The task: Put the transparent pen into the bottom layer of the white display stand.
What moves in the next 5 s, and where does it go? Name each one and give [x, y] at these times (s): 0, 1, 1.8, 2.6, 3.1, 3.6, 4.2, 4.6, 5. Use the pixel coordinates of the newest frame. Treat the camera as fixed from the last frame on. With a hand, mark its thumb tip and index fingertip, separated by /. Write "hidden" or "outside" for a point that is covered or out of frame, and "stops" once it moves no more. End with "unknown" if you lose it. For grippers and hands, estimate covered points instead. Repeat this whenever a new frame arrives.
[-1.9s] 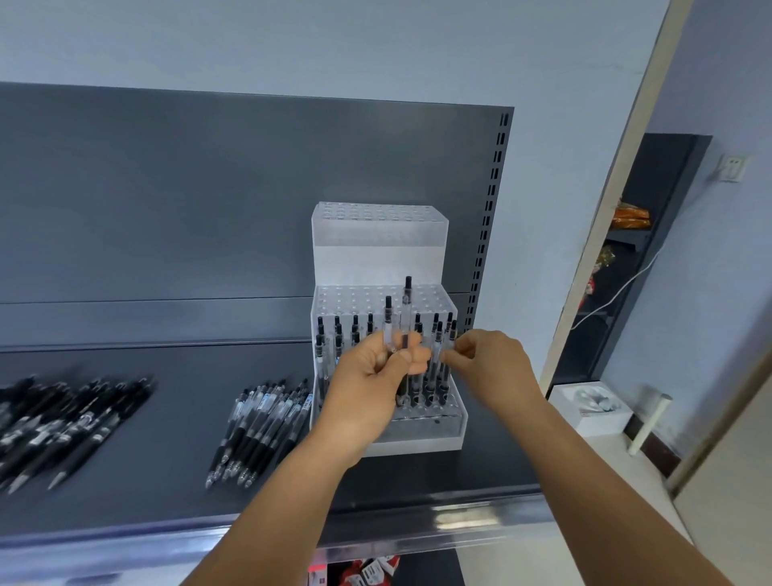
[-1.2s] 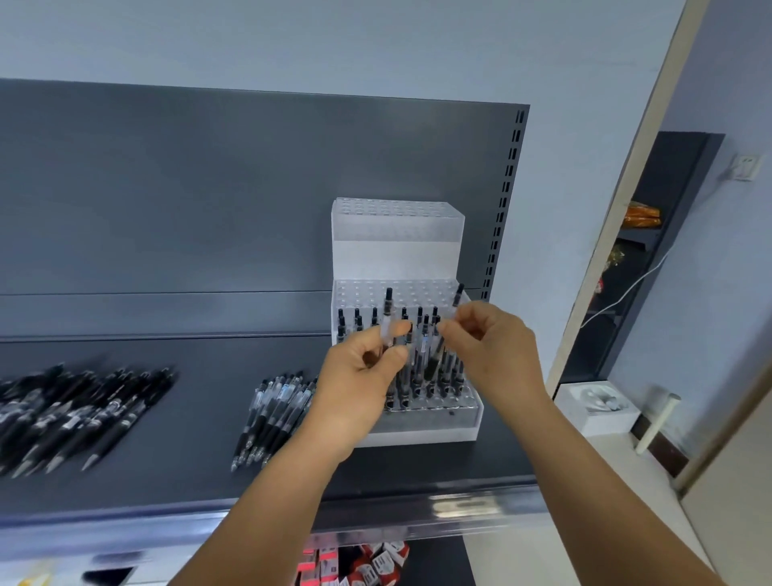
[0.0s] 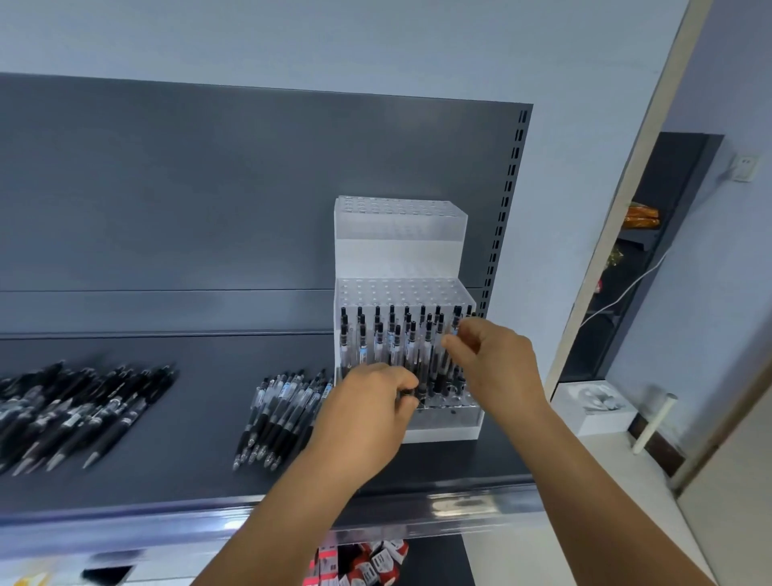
bunch of transparent pens: [273, 419] [264, 414] [201, 414] [165, 391] [216, 368] [289, 329] [286, 333] [285, 332] [297, 338]
transparent pen: hidden hidden hidden hidden hidden [363, 328] [350, 356] [341, 378] hidden
left hand: [414, 380]/[421, 365] [269, 440]/[283, 412] [200, 426]/[204, 397] [188, 383]/[206, 384] [241, 365]/[258, 356] [320, 337]/[323, 329] [312, 338]/[317, 329] [308, 341]/[315, 331] [321, 350]/[331, 338]
right hand: [446, 329]/[460, 351] [274, 439]/[268, 417] [211, 432]/[217, 426] [193, 392]/[168, 382] [239, 341]/[225, 355] [362, 310]/[360, 326] [347, 338]/[353, 346] [336, 360]/[351, 369] [324, 324]/[327, 337]

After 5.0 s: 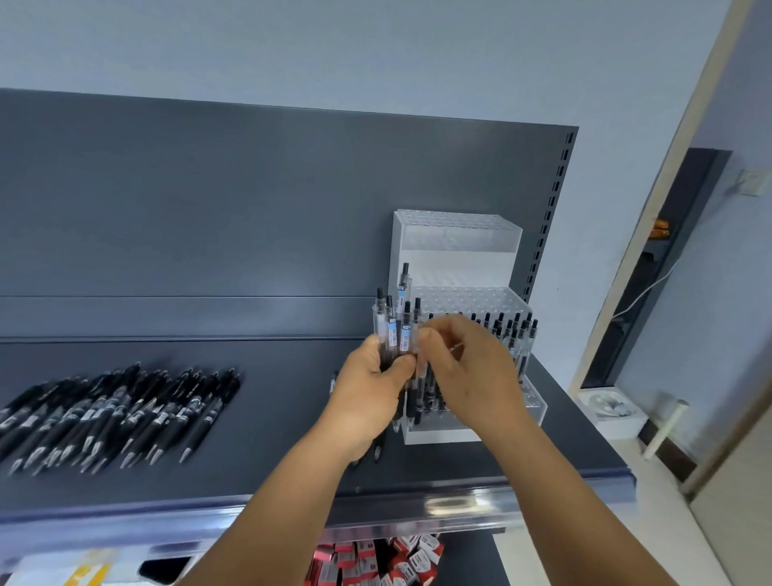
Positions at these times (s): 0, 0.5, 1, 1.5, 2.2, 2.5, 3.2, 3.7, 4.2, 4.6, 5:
bunch of transparent pens: [394, 341] [395, 345] [394, 346] [407, 345] [408, 348] [423, 351] [415, 356] [423, 358] hidden hidden hidden
transparent pen: [416, 344] [458, 354] [437, 380] hidden hidden hidden hidden hidden hidden hidden hidden
transparent pen: hidden hidden hidden [474, 338] [452, 381] hidden hidden hidden hidden hidden hidden
transparent pen: hidden hidden hidden hidden hidden hidden [481, 354] [465, 381] hidden hidden hidden
transparent pen: hidden hidden hidden hidden hidden hidden hidden hidden [482, 348] [499, 362] [483, 381]
left hand: [411, 353]/[419, 342] [409, 355]/[420, 351] [410, 356]/[421, 350] [419, 361]/[437, 349] [419, 360]/[439, 350] [434, 370]/[455, 367] [433, 365]/[451, 356] [430, 366]/[453, 358] [462, 380]/[482, 381] [450, 374]/[462, 380] [467, 390]/[482, 376]
right hand: [421, 328]/[421, 340] [464, 331]/[459, 331] [437, 354]/[447, 362] [479, 318]/[477, 336] [455, 358]/[458, 365] [457, 330]/[462, 339] [481, 348]/[476, 352] [468, 373]/[470, 384] [479, 340]/[481, 363] [500, 337]/[506, 356] [481, 358]/[495, 372]

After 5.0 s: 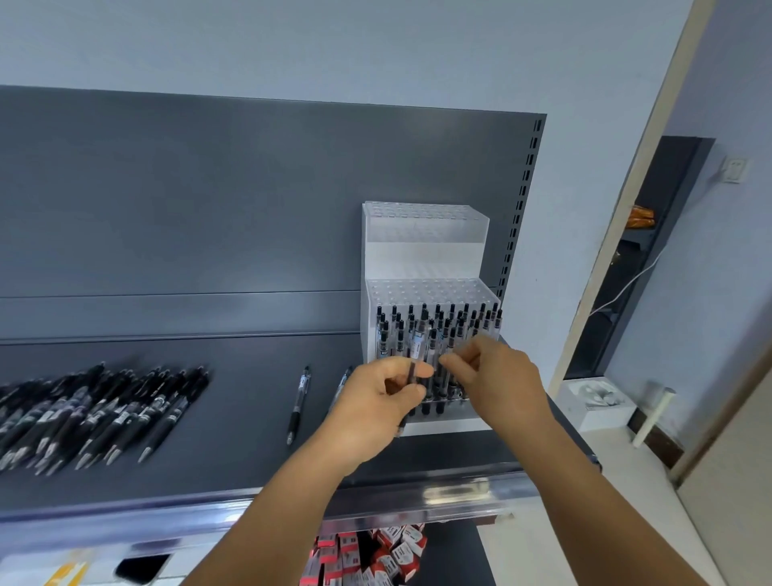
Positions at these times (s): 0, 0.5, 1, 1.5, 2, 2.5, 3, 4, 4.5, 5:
transparent pen: [414, 365] [487, 333] [460, 372] hidden hidden hidden hidden hidden hidden hidden
small bunch of transparent pens: [341, 388] [341, 388] [341, 388] [341, 388] [270, 407] [249, 400] [231, 385] [356, 341] [465, 334] [479, 333]
transparent pen: hidden hidden hidden hidden hidden hidden hidden [441, 323] [511, 330] [483, 367]
left hand: [424, 382]/[438, 367] [449, 398]/[449, 376] [435, 410]/[436, 402] [338, 408]/[339, 405] [280, 436]/[285, 400] [282, 407]/[290, 397] [281, 385]/[296, 388] [388, 353]/[405, 344] [456, 342]/[470, 333] [460, 346]/[476, 336]
right hand: [442, 349]/[457, 363] [488, 313]/[486, 334] [460, 354]/[465, 370] [367, 393]/[369, 402] [294, 447]/[311, 400] [291, 416]/[294, 408] [276, 399]/[262, 383] [434, 324]/[437, 339] [506, 330]/[511, 332] [481, 362]/[494, 375]

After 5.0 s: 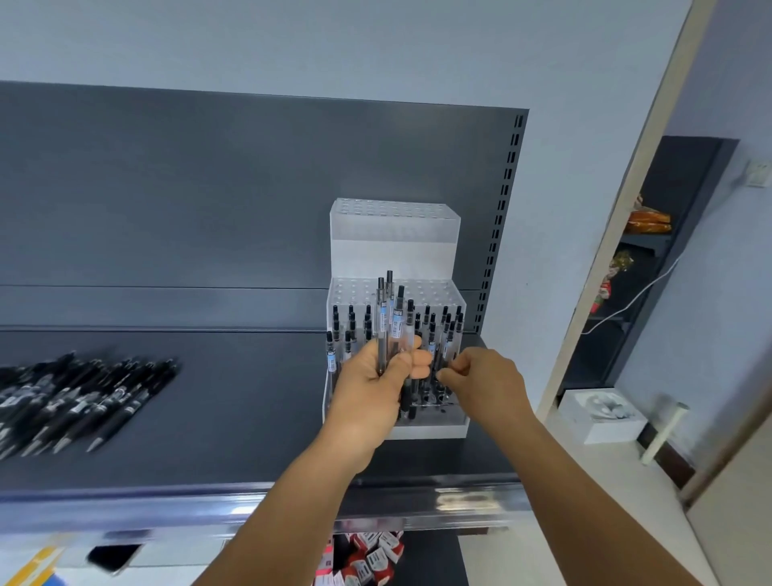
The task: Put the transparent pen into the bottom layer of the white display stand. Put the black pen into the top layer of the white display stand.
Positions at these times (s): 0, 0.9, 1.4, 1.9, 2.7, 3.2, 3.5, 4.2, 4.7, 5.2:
small bunch of transparent pens: [393, 336] [408, 345] [422, 347] [391, 348] hidden hidden hidden hidden hidden hidden
transparent pen: hidden hidden [434, 344] [460, 340] hidden hidden hidden hidden hidden hidden
transparent pen: hidden hidden hidden hidden [447, 335] [457, 363] [448, 379] hidden hidden hidden
transparent pen: hidden hidden hidden hidden [412, 356] [408, 348] [430, 353] [477, 355] [465, 376] [461, 376]
left hand: [407, 350]/[423, 339] [417, 362]/[437, 347] [434, 373]/[455, 371] [403, 362]/[418, 368] [426, 378]/[449, 375] [409, 383]/[429, 385] [432, 393]/[442, 379] [438, 403]/[444, 390] [427, 427]/[426, 408] [293, 454]/[295, 400]
right hand: [442, 367]/[455, 382] [467, 331]/[474, 349] [436, 339]/[435, 349] [463, 325]/[459, 335] [442, 326]/[442, 347] [454, 345]/[458, 368] [450, 351]/[455, 363] [479, 340]/[475, 348] [460, 377]/[473, 385] [324, 452]/[339, 399]

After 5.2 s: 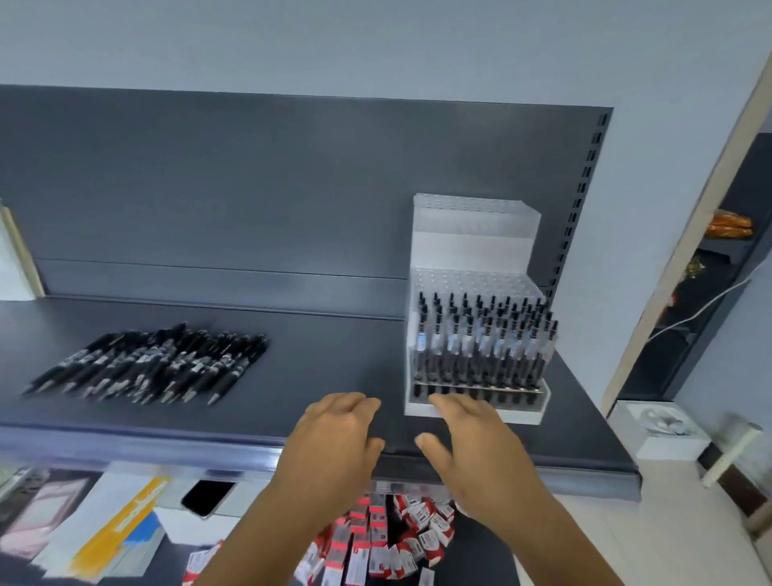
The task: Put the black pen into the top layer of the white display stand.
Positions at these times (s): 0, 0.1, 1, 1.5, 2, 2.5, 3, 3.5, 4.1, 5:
bunch of black pens: [226, 367] [226, 367] [226, 367] [247, 360] [252, 356] [236, 335] [256, 277] [347, 228] [378, 216] [383, 212]
black pen: hidden hidden hidden hidden hidden hidden [254, 273] [378, 209] [420, 228] [415, 233]
left hand: [387, 418]/[385, 373] [343, 423]/[343, 373] [177, 398]/[177, 350] [234, 383]/[229, 349] [238, 383]/[240, 372] [231, 354]/[243, 329] [265, 287]/[276, 287] [362, 244]/[362, 238] [393, 226]/[394, 219] [395, 215]/[402, 216]
right hand: [416, 418]/[425, 375] [365, 428]/[382, 373] [191, 399]/[225, 353] [239, 374]/[259, 347] [247, 367]/[243, 363] [236, 338]/[222, 321] [266, 266]/[261, 272] [389, 200]/[394, 210] [420, 220]/[431, 227] [444, 179]/[444, 186]

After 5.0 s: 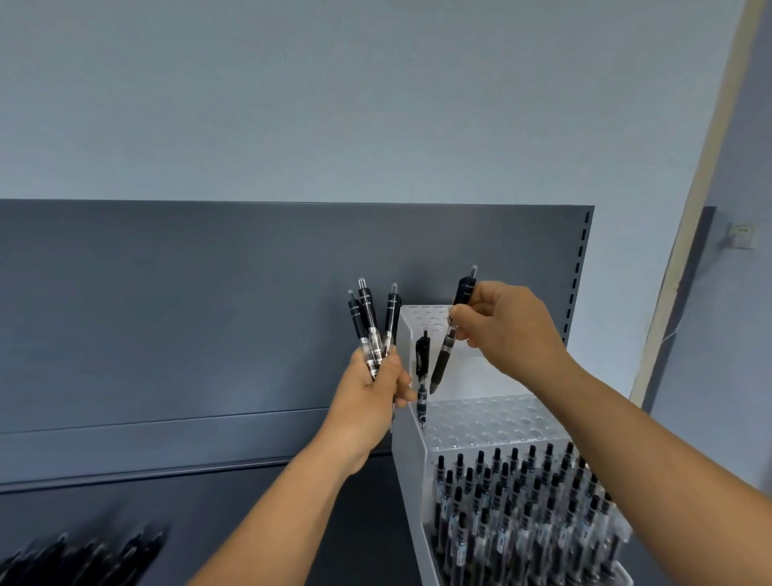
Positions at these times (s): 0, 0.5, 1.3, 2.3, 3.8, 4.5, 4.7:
bunch of black pens: [375, 342] [387, 342] [393, 341] [418, 342] hidden hidden hidden
black pen: [454, 330] [442, 377] [481, 378] stops
black pen: hidden hidden [478, 349] hidden [513, 375] stops
black pen: hidden hidden hidden [512, 323] [527, 373] stops
black pen: hidden hidden hidden hidden [490, 362] [493, 375] [494, 380]
black pen: hidden hidden hidden hidden [421, 346] [501, 332] [517, 335]
left hand: [395, 349]/[404, 349] [405, 358]/[415, 351] [412, 351]/[426, 337] [439, 349]/[455, 348] [431, 366]/[437, 376] [495, 383]/[504, 368] [467, 382]/[479, 367]
right hand: [454, 302]/[452, 308] [432, 358]/[452, 374] [466, 314]/[468, 320] [493, 285]/[486, 297] [484, 340]/[499, 350] [495, 315]/[499, 331] [514, 312]/[518, 326]

